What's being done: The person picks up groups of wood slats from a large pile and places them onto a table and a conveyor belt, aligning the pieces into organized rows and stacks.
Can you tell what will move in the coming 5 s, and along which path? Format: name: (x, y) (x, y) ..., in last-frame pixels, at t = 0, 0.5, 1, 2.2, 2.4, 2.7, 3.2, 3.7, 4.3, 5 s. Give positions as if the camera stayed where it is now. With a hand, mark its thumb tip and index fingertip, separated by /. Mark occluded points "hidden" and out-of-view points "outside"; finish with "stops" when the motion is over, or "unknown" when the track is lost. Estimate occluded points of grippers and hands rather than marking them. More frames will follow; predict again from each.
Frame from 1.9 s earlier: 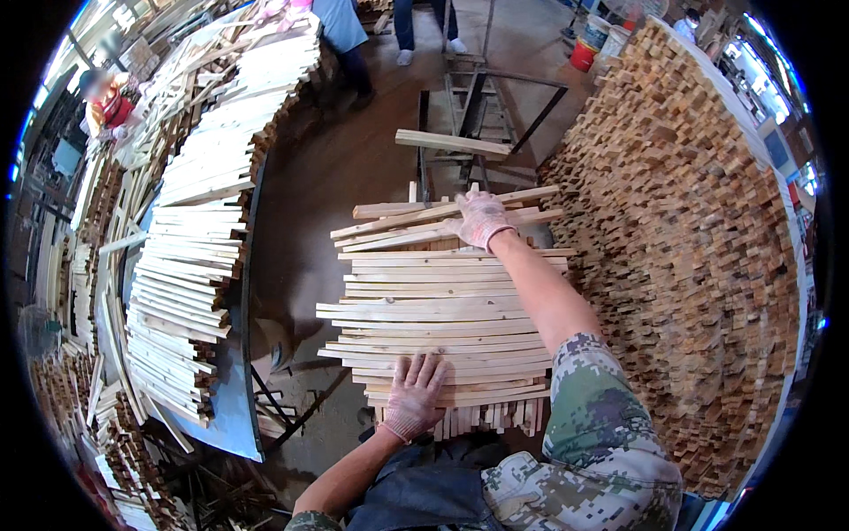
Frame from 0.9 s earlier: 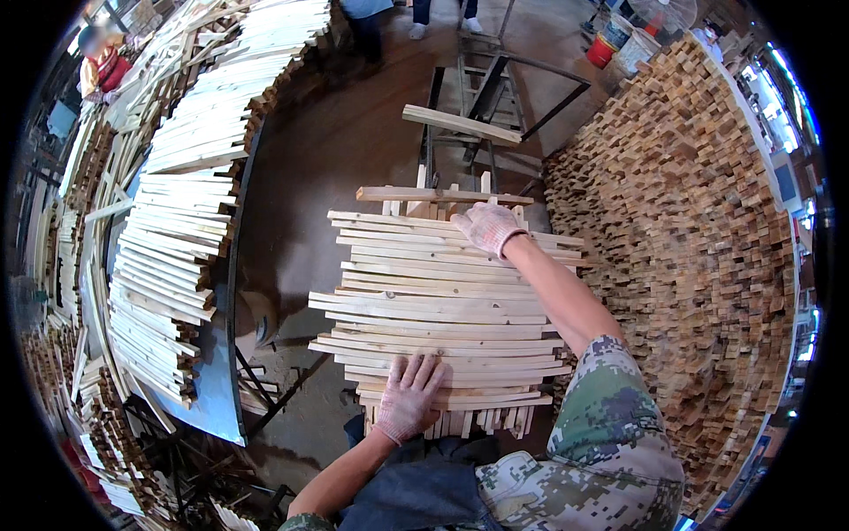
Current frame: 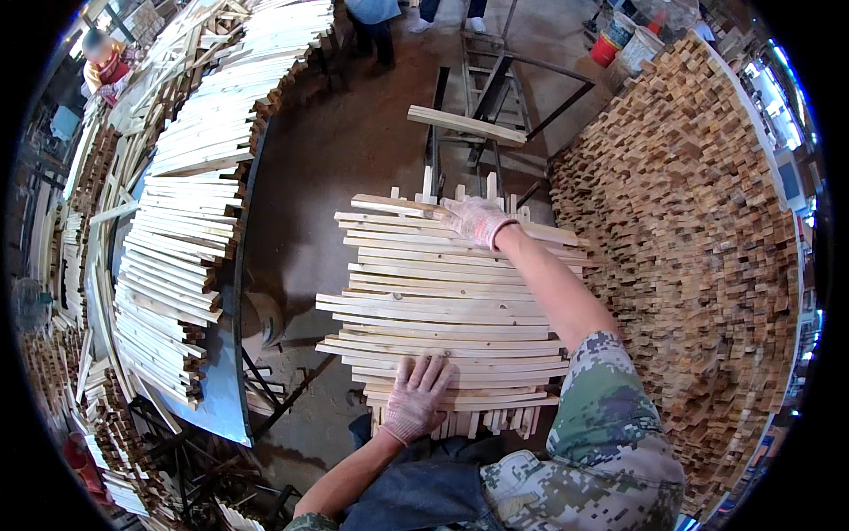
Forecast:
single reddish wood slat: (440, 210) (458, 217) (466, 226) hidden hidden hidden hidden hidden hidden hidden
left hand: (445, 410)/(450, 368) (442, 412)/(449, 367) (446, 408)/(448, 366) (331, 453)/(320, 439) (341, 488)/(341, 481) (371, 510)/(380, 508) (331, 523)/(341, 518) (229, 513)/(232, 507) (186, 508)/(187, 502) (136, 502)/(126, 505)
right hand: (444, 219)/(448, 210) (445, 219)/(450, 220) (434, 220)/(451, 225) (313, 393)/(309, 378) (318, 425)/(316, 413) (303, 434)/(307, 434) (271, 457)/(268, 456) (228, 468)/(230, 461) (151, 477)/(148, 475) (126, 487)/(123, 478)

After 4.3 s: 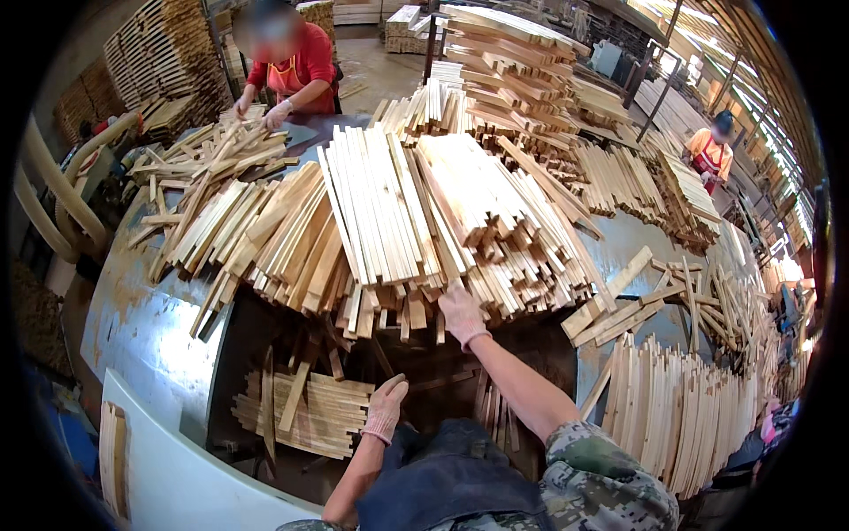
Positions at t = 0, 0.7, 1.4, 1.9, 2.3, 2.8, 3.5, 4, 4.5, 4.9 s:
wide flat wood slat: (438, 223) (433, 208) (390, 189) (446, 115) (409, 123) (411, 124) hidden hidden hidden hidden
left hand: (403, 384)/(402, 375) (411, 262)/(400, 222) (378, 139)/(369, 151) (356, 224)/(322, 217) (361, 228)/(333, 220) (359, 229)/(333, 223) (367, 240)/(339, 230) (357, 243)/(328, 235) (357, 257)/(345, 256) (368, 243)/(341, 242)
right hand: (443, 309)/(444, 298) (462, 272)/(463, 254) (449, 277)/(431, 280) (451, 143)/(456, 157) (411, 131)/(415, 139) (412, 209)/(412, 194) (406, 214)/(414, 207) (408, 227)/(424, 212) (417, 226)/(439, 216) (418, 219)/(445, 211)

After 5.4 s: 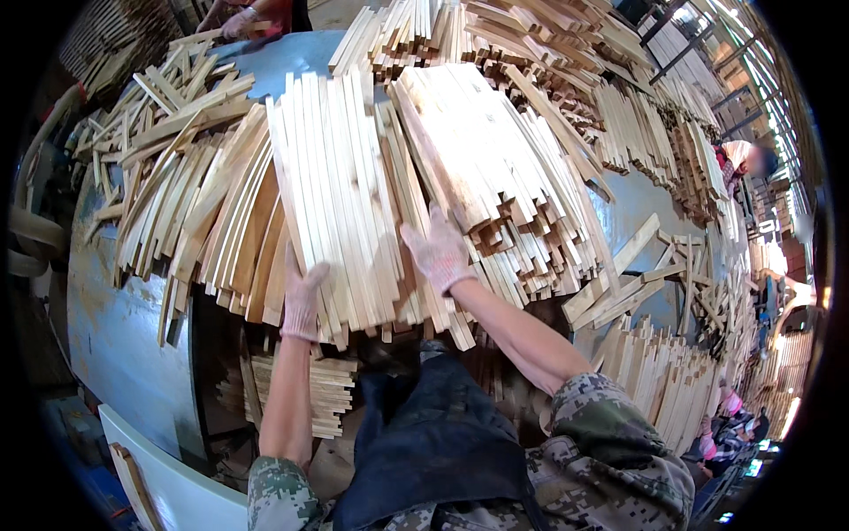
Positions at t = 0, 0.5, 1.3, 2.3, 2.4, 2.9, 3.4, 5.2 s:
thick bundle of pale wood slats: (349, 206) (355, 227) (368, 236) (291, 414) (288, 457) outside outside outside
left hand: (327, 266)/(296, 238) (328, 293)/(294, 262) (343, 309)/(306, 270) (354, 491)/(295, 471) (350, 519)/(295, 506) outside outside unknown
right hand: (404, 227)/(438, 208) (411, 245)/(436, 242) (417, 263)/(423, 261) (376, 375)/(367, 355) (352, 424)/(338, 408) outside/(309, 523) outside/(266, 526) outside

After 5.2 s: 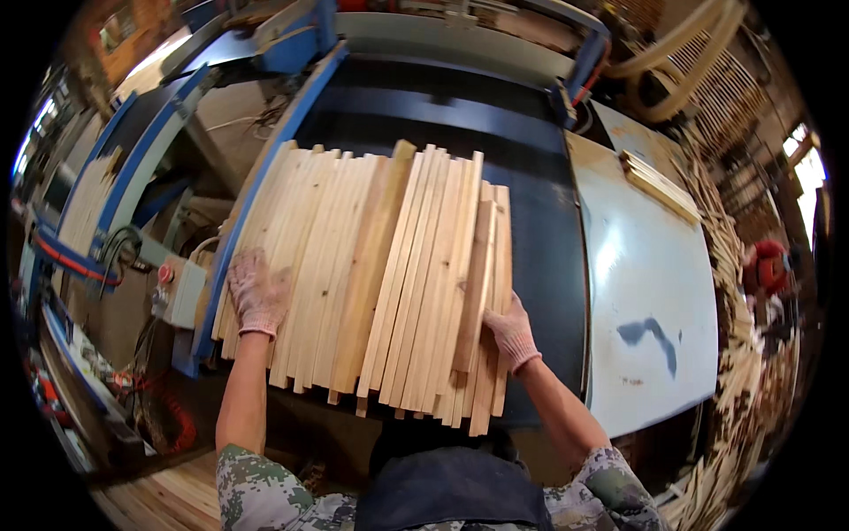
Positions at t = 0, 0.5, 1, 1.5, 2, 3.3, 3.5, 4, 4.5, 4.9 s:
thick bundle of pale wood slats: (439, 281) (426, 281) (423, 272) (416, 274) (494, 284) (519, 300) stops
left hand: (287, 272)/(259, 250) (358, 294)/(343, 266) (375, 295)/(373, 270) (378, 274)/(366, 246) (492, 307)/(478, 267) (571, 340)/(556, 302) (574, 340)/(558, 302) (574, 338)/(560, 302) (566, 339)/(555, 301) (554, 329)/(554, 299)
right hand: (480, 308)/(492, 290) (489, 293)/(504, 293) (473, 297)/(483, 272) (448, 273)/(459, 286) (538, 297)/(541, 301) (567, 213)/(564, 197) (563, 204)/(561, 199) (563, 201)/(559, 199) (591, 256)/(585, 235) (618, 401)/(622, 379)

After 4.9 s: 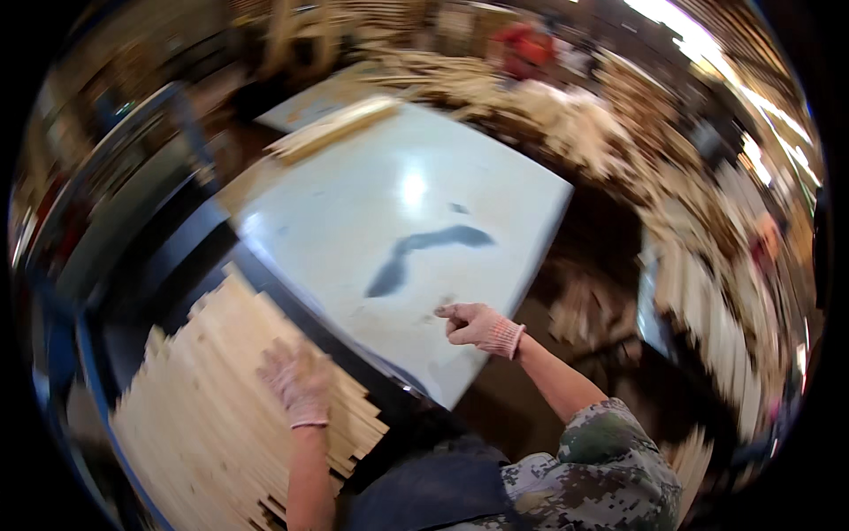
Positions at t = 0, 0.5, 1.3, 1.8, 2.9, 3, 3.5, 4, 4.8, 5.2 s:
broad batch of thin wood slats: hidden (710, 328) (710, 328) (710, 328) (710, 328) (710, 328) (710, 328) (710, 328) (703, 343) (718, 344)
left hand: (323, 360)/(299, 340) (341, 367)/(323, 339) (581, 421)/(575, 412) (616, 351)/(607, 344) (646, 303)/(640, 298) (645, 303)/(640, 297) (645, 298)/(636, 293) (682, 322)/(675, 323) (680, 333)/(674, 326) (697, 336)/(688, 328)
right hand: (449, 337)/(435, 315) (530, 413)/(548, 383) (547, 489)/(545, 484) (565, 475)/(561, 472) (647, 377)/(644, 380) (650, 371)/(646, 374) (652, 374)/(647, 377) (693, 379)/(678, 385) (690, 400)/(686, 400) (720, 394)/(719, 401)

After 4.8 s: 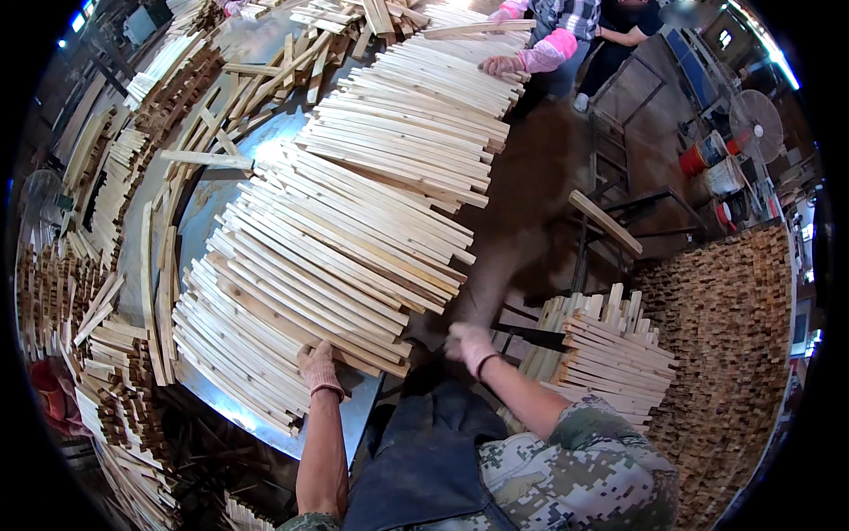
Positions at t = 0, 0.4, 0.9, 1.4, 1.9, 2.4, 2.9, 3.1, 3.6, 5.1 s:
broad batch of thin wood slats: (338, 259) (346, 253) (339, 258) (329, 261) (334, 276) (314, 282) (325, 298) (320, 324) (334, 386) (611, 402)
left hand: (322, 341)/(309, 340) (329, 328)/(312, 327) (349, 325)/(334, 329) (320, 334)/(299, 337) (276, 342)/(269, 334) (256, 329)/(272, 328) (276, 367)/(284, 370) (263, 392)/(272, 385) (262, 426)/(268, 405) (586, 401)/(568, 391)
right hand: (450, 325)/(448, 333) (459, 232)/(468, 214) (411, 216)/(430, 207) (405, 239)/(414, 218) (360, 242)/(366, 227) (343, 231)/(357, 225) (351, 268)/(368, 255) (343, 291)/(359, 268) (398, 396)/(420, 356) (637, 402)/(631, 402)

